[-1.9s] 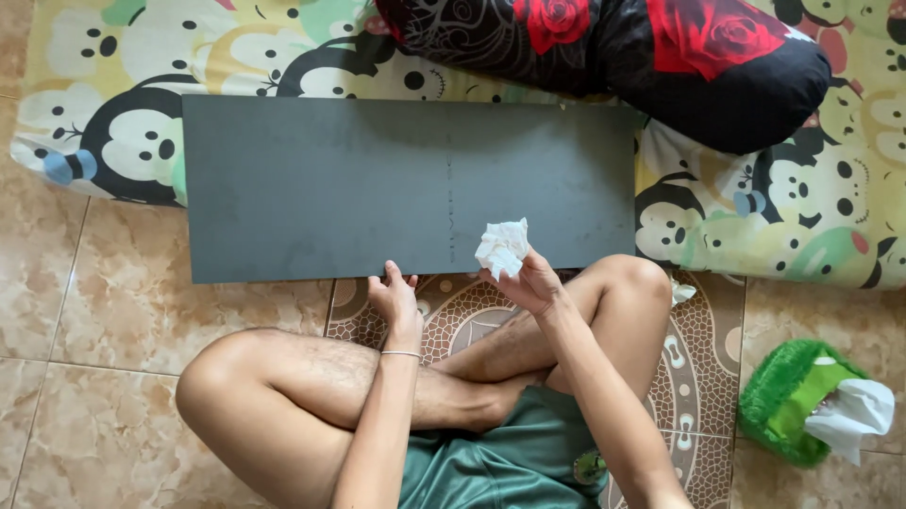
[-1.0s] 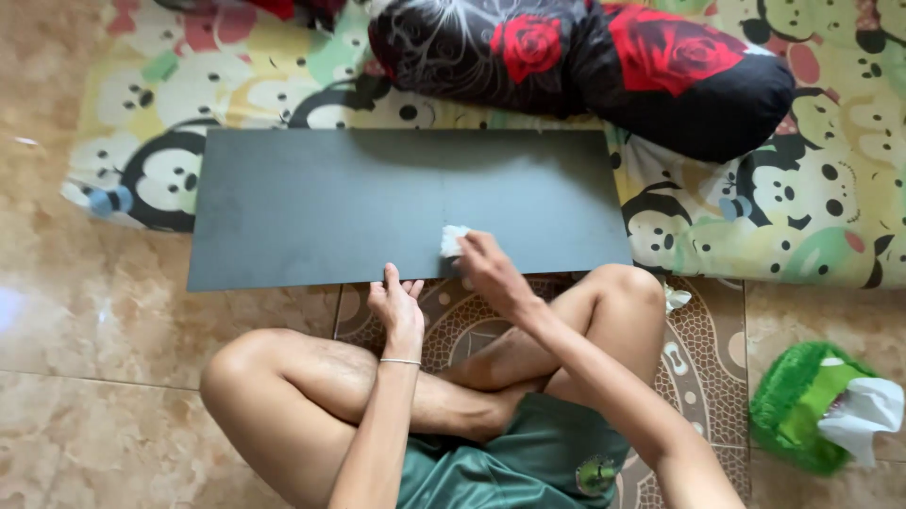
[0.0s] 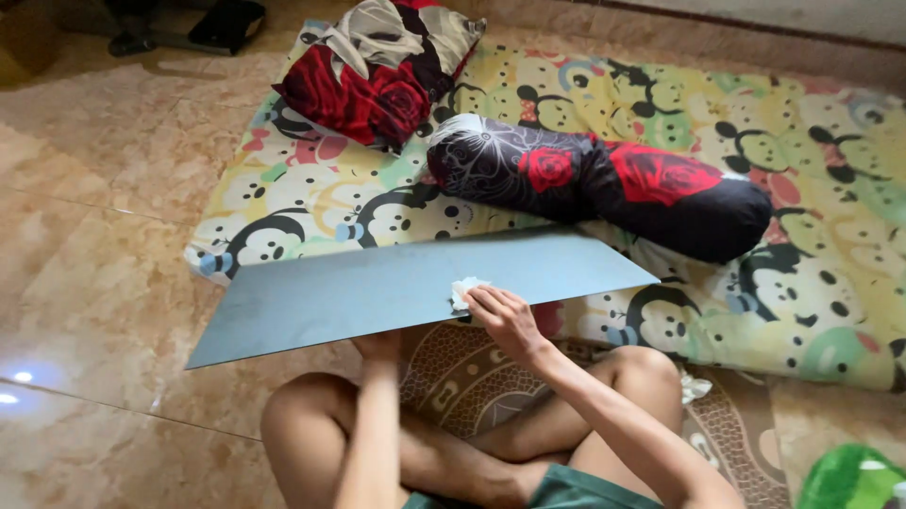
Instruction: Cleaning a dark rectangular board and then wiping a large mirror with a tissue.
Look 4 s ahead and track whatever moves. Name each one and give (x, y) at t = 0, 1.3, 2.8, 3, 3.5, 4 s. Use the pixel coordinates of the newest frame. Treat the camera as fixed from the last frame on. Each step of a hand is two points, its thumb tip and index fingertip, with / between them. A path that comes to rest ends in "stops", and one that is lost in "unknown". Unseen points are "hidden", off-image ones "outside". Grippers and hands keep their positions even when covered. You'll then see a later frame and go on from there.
rectangular mirror with dark gray back: (418, 283) (306, 53) (419, 106) (410, 106) (336, 85) (294, 97)
crumpled white tissue: (464, 294) (523, 142) (562, 256) (522, 264) (505, 270) (486, 274)
left hand: (333, 331)/(360, 304) (269, 184)/(299, 191) (356, 100)/(349, 140) (362, 121)/(354, 143) (292, 149)/(278, 189) (275, 189)/(267, 200)
right hand: (483, 306)/(464, 295) (534, 153)/(532, 128) (574, 242)/(551, 231) (534, 247)/(524, 235) (516, 260)/(516, 246) (503, 265)/(495, 254)

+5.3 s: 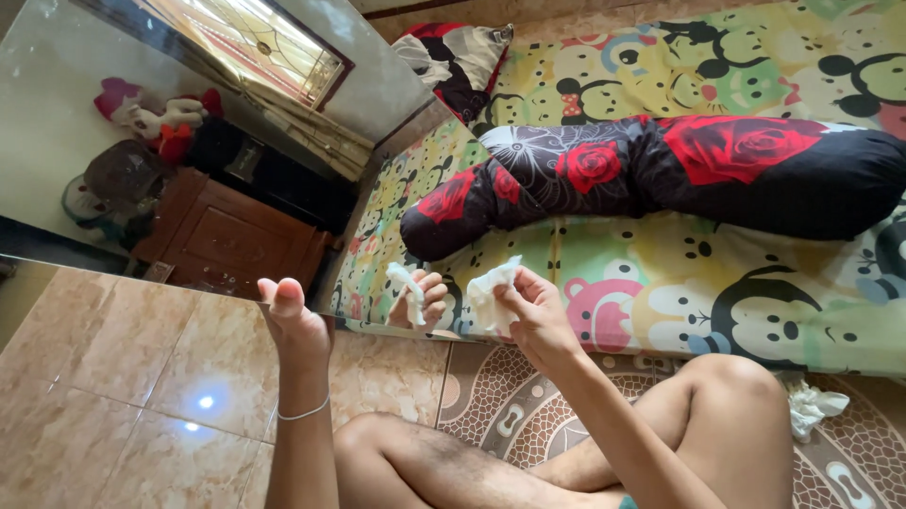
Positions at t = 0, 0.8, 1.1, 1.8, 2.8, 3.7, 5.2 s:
crumpled white tissue: (491, 294) (482, 310) (478, 316) (451, 300) (490, 292) (437, 282) (425, 294)
left hand: (281, 289)/(283, 302) (304, 297)/(297, 276) (294, 296)/(290, 279) (314, 278)/(290, 272) (296, 279)/(272, 272) (301, 280)/(277, 274) (301, 273)/(279, 268)
right hand: (500, 285)/(494, 278) (430, 395)/(415, 378) (494, 301)/(486, 287) (465, 315)/(441, 304) (511, 288)/(501, 282) (429, 291)/(427, 259) (425, 297)/(401, 273)

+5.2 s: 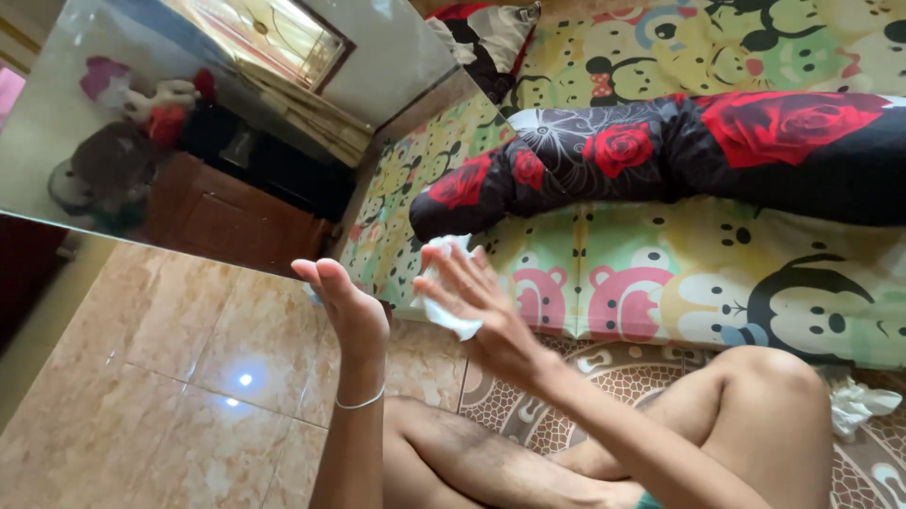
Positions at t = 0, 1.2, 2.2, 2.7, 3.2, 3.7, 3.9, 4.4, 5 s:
rectangular mirror with dark gray back: (297, 170) (320, 157) (336, 148) (316, 159) (290, 161) (326, 164) (329, 164) (326, 167) (297, 172)
crumpled white tissue: (450, 290) (387, 194) (501, 184) (533, 242) (473, 282) (519, 286) (520, 288) (520, 288) (455, 263)
left hand: (323, 267)/(300, 260) (364, 284)/(347, 264) (380, 268)/(388, 279) (329, 269)/(298, 262) (309, 275)/(279, 270) (278, 269)/(246, 263) (283, 269)/(251, 263) (291, 267)/(259, 262) (321, 272)/(291, 266)
right hand: (449, 293)/(426, 268) (390, 194)/(377, 122) (503, 205)/(496, 172) (530, 265)/(535, 237) (481, 301)/(475, 288) (540, 283)/(523, 272) (539, 282)/(523, 274) (540, 282)/(526, 274) (452, 283)/(444, 269)

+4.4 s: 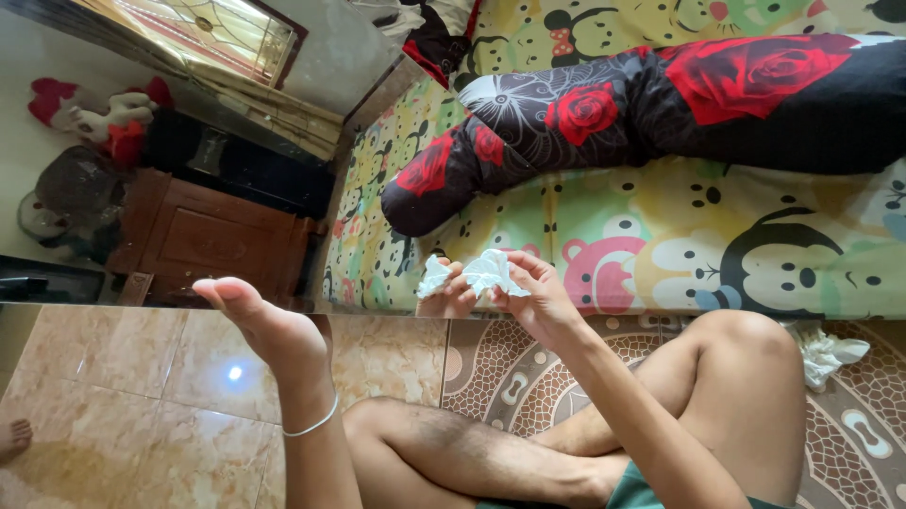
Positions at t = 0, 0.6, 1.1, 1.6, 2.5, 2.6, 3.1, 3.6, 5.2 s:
rectangular mirror with dark gray back: (255, 167) (219, 178) (241, 170) (244, 176) (232, 179) (235, 176) (246, 178) (251, 178) hidden
crumpled white tissue: (491, 273) (408, 262) (398, 282) (536, 271) (507, 273) (491, 271) (485, 282) (480, 279) (570, 296)
left hand: (225, 288)/(199, 281) (259, 290)/(236, 280) (252, 292)/(224, 284) (264, 293)/(291, 306) (267, 248)/(295, 283) (261, 251)/(293, 284) (249, 257)/(280, 288) (248, 257)/(277, 289) unknown
right hand: (512, 265)/(496, 257) (408, 284)/(396, 272) (390, 308)/(385, 300) (535, 279)/(532, 269) (508, 280)/(505, 268) (493, 281)/(490, 269) (498, 316)/(490, 285) (492, 297)/(488, 277) (568, 300)/(560, 299)

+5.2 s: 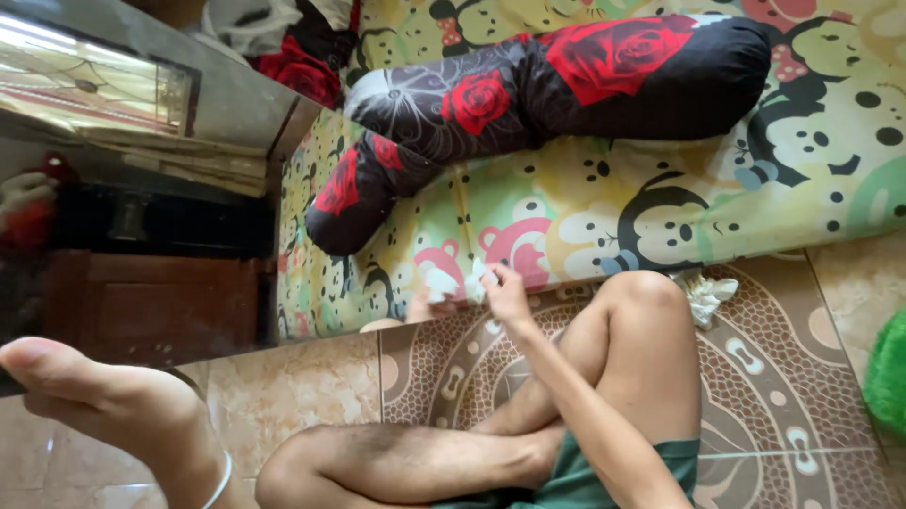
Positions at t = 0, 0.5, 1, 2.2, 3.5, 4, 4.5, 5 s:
rectangular mirror with dark gray back: hidden hidden (215, 184) (80, 234) (155, 204) (51, 261) (38, 238) (54, 235)
crumpled white tissue: (483, 276) (452, 278) (437, 277) (420, 287) (424, 277) (352, 277) (379, 260) (450, 265)
right hand: (481, 279)/(474, 280) (459, 276)/(455, 268) (444, 298)/(436, 291) (423, 293)/(416, 289) (426, 286)/(424, 274) (361, 291)/(359, 279) (383, 267)/(385, 252) (452, 268)/(449, 263)

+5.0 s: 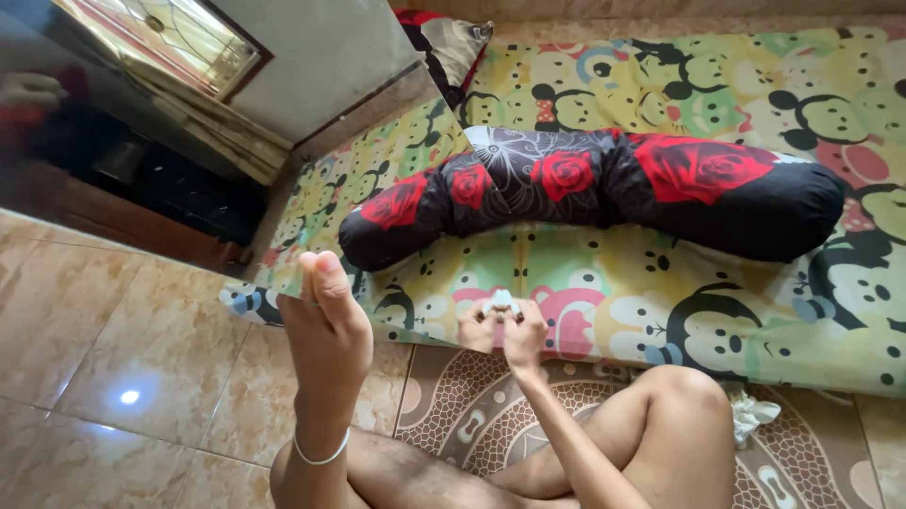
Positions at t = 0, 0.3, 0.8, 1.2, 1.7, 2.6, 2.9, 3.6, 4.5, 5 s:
rectangular mirror with dark gray back: (255, 163) (242, 160) (250, 160) (255, 165) (254, 162) (240, 158) (243, 164) (249, 165) (237, 166) (229, 169)
crumpled white tissue: (504, 301) (438, 291) (459, 286) (480, 292) (484, 284) (462, 287) (467, 273) (484, 278) (458, 291) (411, 294)
left hand: (328, 257)/(340, 292) (335, 260)/(344, 281) (347, 257)/(354, 294) (333, 258)/(344, 289) (345, 264)/(352, 290) (349, 260)/(359, 293) (342, 259)/(347, 288) (343, 261)/(352, 290) (350, 267)/(359, 300) (344, 274)/(357, 300)
right hand: (505, 304)/(503, 299) (448, 301)/(451, 287) (466, 292)/(468, 275) (481, 296)/(481, 282) (487, 292)/(485, 279) (464, 300)/(464, 287) (464, 291)/(465, 275) (475, 303)/(472, 289) (462, 305)/(461, 292) (428, 302)/(431, 289)

